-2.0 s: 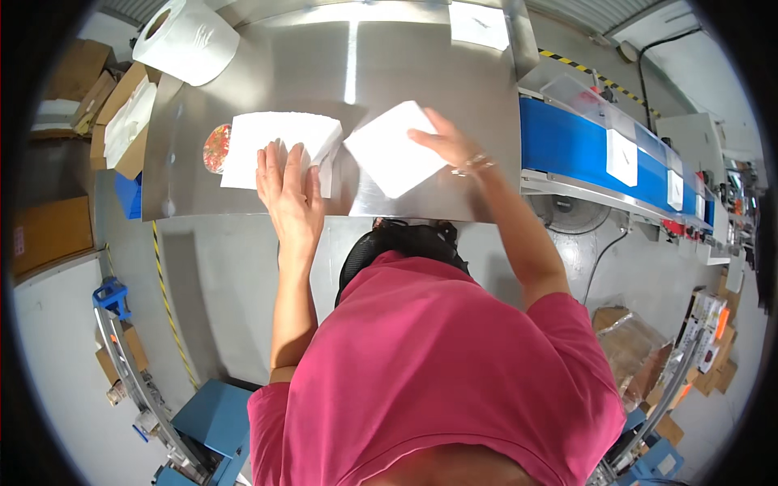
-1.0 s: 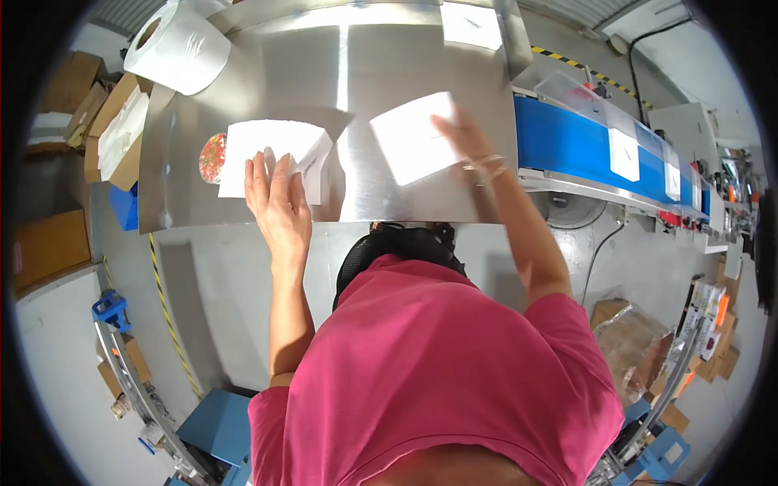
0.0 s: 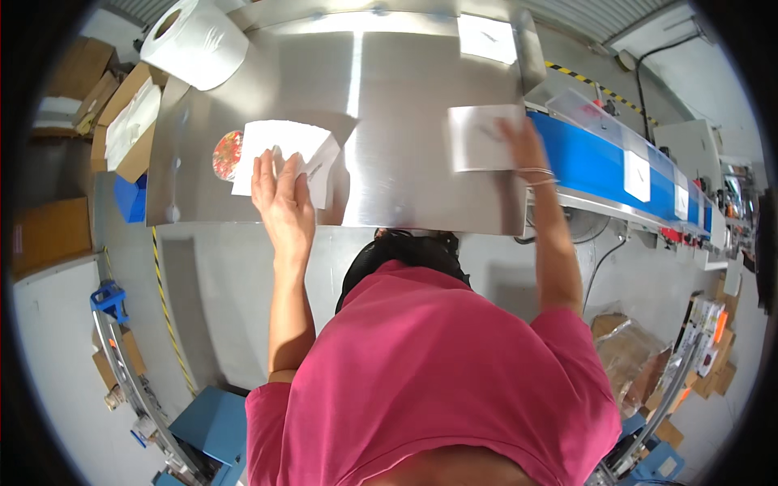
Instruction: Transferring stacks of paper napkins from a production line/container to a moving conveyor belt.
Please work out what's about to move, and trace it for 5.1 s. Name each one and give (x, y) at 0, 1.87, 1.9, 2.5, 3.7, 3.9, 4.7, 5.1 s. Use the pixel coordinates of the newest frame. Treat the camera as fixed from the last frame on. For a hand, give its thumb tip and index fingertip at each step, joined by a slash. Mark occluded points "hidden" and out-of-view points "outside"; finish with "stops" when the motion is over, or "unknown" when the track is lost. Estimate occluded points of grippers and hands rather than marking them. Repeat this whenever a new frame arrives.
small white napkin stack: (486, 137) (686, 208) (686, 208) hidden hidden hidden hidden hidden
small white napkin stack: hidden (461, 137) (487, 136) (684, 207) (684, 207) (684, 207) (684, 207) hidden
small white napkin stack: hidden hidden hidden (230, 183) (626, 172) (710, 225) stops
small white napkin stack: hidden hidden hidden hidden hidden hidden (580, 160) (685, 207)
left hand: (304, 176)/(300, 153) (272, 177)/(268, 153) (273, 176)/(270, 152) (283, 178)/(282, 162) (467, 189)/(465, 162) (465, 193)/(470, 170) (448, 186)/(450, 161) (444, 187)/(450, 166)
right hand: (507, 137)/(504, 122) (476, 126)/(479, 117) (503, 131)/(504, 119) (334, 160)/(327, 131) (612, 158)/(626, 149) (542, 172)/(548, 146) (568, 152)/(577, 145) (536, 167)/(543, 134)

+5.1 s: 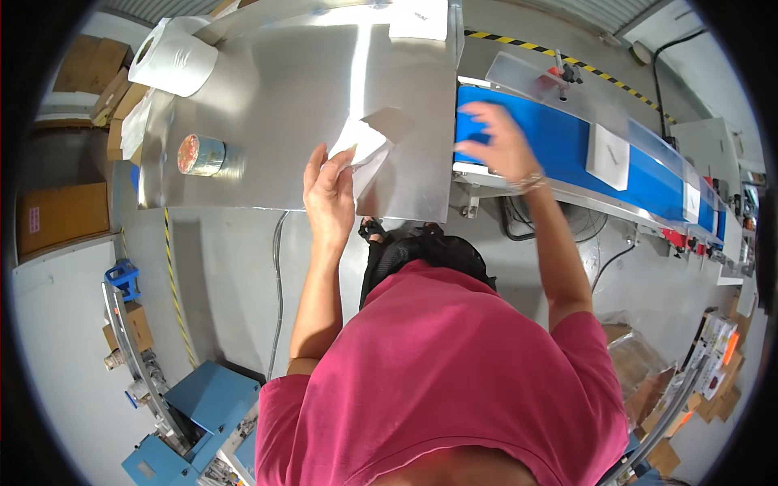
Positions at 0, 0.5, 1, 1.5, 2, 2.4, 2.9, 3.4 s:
small white napkin stack: (371, 152) (363, 146) (391, 135) (579, 148) (662, 183) (662, 183) (662, 183) hidden
small white napkin stack: hidden hidden (335, 147) (387, 145) (531, 163) (569, 148) (655, 181) (655, 181)
left hand: (346, 170)/(349, 149) (346, 173)/(348, 145) (336, 157)/(331, 139) (365, 150)/(373, 136) (507, 142)/(518, 135) (494, 126)/(500, 102) (444, 173)/(450, 161) (450, 283)/(459, 280)
right hand: (467, 146)/(475, 109) (378, 159)/(372, 127) (399, 115)/(400, 110) (588, 130)/(597, 129) (568, 117)/(527, 117) (583, 144)/(579, 143) (616, 218)/(628, 223) (447, 289)/(451, 293)

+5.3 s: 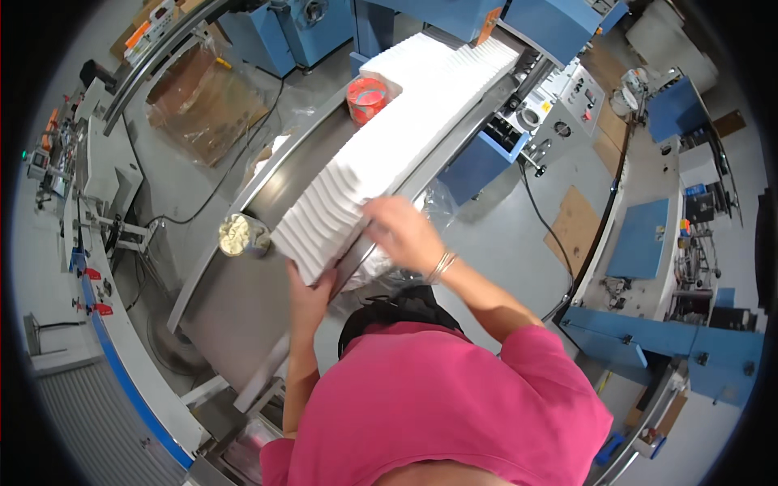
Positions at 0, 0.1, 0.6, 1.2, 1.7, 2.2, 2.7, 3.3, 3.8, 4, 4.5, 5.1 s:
long row of white napkins: (359, 182) (355, 186) (368, 173) (366, 173) (364, 173) (358, 175) (356, 179) (355, 180) (334, 207) (306, 223) (294, 214) (305, 217)
blue can with pale yellow top: (243, 234) (243, 234) (243, 234) (243, 234) (243, 234) (243, 234) (243, 234) (243, 234) (243, 234) (243, 234) (243, 234) (239, 219)
left hand: (332, 274)/(301, 247) (326, 265)/(289, 247) (299, 256)/(277, 254) unknown
right hand: (371, 232)/(363, 213) (427, 166)/(429, 150) (453, 132)/(459, 109) (458, 130)/(457, 110) (458, 126)/(454, 115) (445, 116)/(450, 114) (432, 119)/(445, 113) (423, 129)/(435, 116) (399, 166)/(396, 141) (359, 179)/(354, 152) (298, 175)/(307, 146) (253, 240)/(245, 176)

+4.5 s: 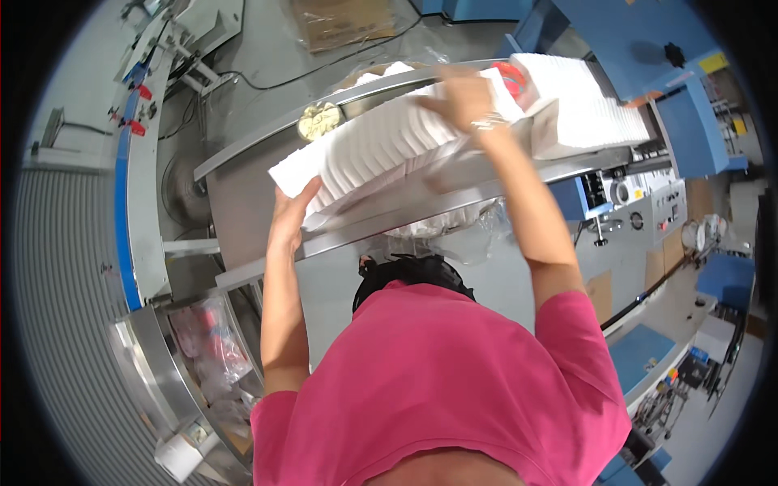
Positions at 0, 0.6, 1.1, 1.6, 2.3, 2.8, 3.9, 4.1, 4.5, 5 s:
long row of white napkins: (391, 136) (397, 145) (405, 131) (405, 129) (380, 148) (351, 165) (177, 288) (169, 330) (181, 369) (182, 376)
blue can with pale yellow top: (321, 122) (355, 106) (515, 142) (527, 137) (550, 150) stops
left hand: (319, 178)/(299, 166) (306, 186)/(296, 173) (309, 179)/(296, 167) (306, 181)/(292, 171) (297, 184)/(289, 175) (271, 192)/(277, 188) (185, 348)/(177, 341) (178, 386)/(179, 384) (186, 415)/(199, 410) (176, 385)/(195, 371)
right hand: (419, 106)/(442, 87) (355, 134)/(380, 73) (510, 139)/(535, 126) (516, 145)/(546, 128) (455, 103)/(485, 110) (422, 127)/(442, 127) (183, 228)/(165, 188) (148, 294)/(134, 280) (139, 355)/(148, 339) (156, 396)/(152, 392)

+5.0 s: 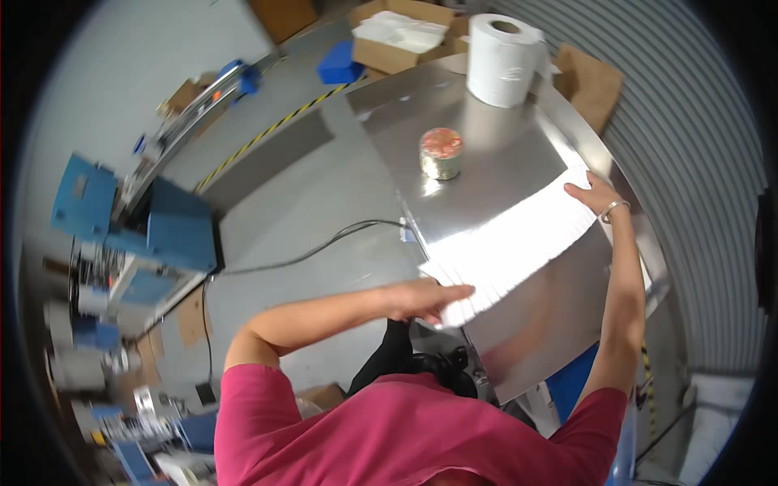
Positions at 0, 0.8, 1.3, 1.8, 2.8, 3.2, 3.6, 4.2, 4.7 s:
long row of white napkins: (517, 247) (509, 249) (491, 258) (505, 279) (500, 267) (500, 265) (503, 262) (498, 256) (497, 250)
small white napkin stack: hidden hidden hidden hidden (568, 385) (596, 420) (607, 462) stops
small white napkin stack: hidden hidden hidden hidden hidden hidden (566, 378) (605, 446) (605, 446)
left hand: (470, 288)/(447, 310) (538, 367)/(542, 346) (528, 369)/(536, 366) (526, 425)/(530, 416) (537, 366)/(553, 355) (530, 359)/(550, 353) (535, 364)/(551, 353) (527, 350)/(547, 345) (524, 355)/(546, 356)
right hand: (566, 189)/(587, 178) (463, 177)/(450, 147) (584, 299)/(585, 282) (540, 363)/(547, 356) (560, 371)/(572, 359) (599, 403)/(614, 409) (549, 371)/(561, 355) (568, 375)/(591, 361) (543, 361)/(557, 339)

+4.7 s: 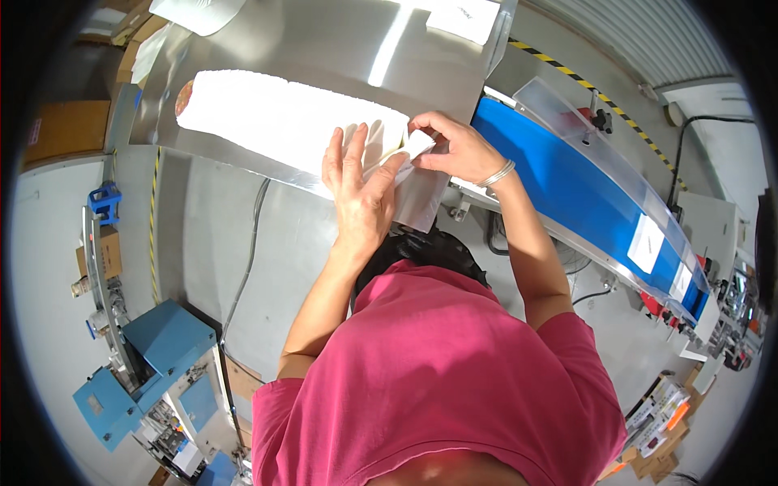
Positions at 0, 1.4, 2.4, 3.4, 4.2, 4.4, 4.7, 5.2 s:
long row of white napkins: (292, 118) (289, 116) (291, 113) (286, 112) (280, 111) (272, 109) (273, 107) (278, 110)
small white napkin stack: (416, 146) (625, 225) (625, 225) (625, 225) hidden hidden hidden hidden
small white napkin stack: hidden (511, 154) (673, 306) (673, 306) (673, 306) hidden hidden hidden
small white napkin stack: hidden hidden (547, 163) (635, 301) stops
small white napkin stack: hidden hidden hidden (552, 179) (617, 226) stops
small white napkin stack: hidden hidden hidden hidden (535, 159) (569, 197) stops
small white napkin stack: hidden hidden hidden hidden hidden (356, 130) (401, 140) (547, 165)
left hand: (384, 176)/(401, 156) (366, 154)/(370, 132) (349, 154)/(355, 133) (347, 150)/(358, 130) (340, 145)/(348, 126) (339, 146)/(351, 131) (336, 141)/(336, 124) (329, 139)/(335, 122)
right hand: (420, 162)/(413, 129) (532, 147)/(542, 153) (563, 152)/(586, 151) (538, 144)/(567, 129) (545, 145)/(570, 141) (417, 144)/(421, 104) (431, 132)/(437, 120) (468, 126)/(488, 98)

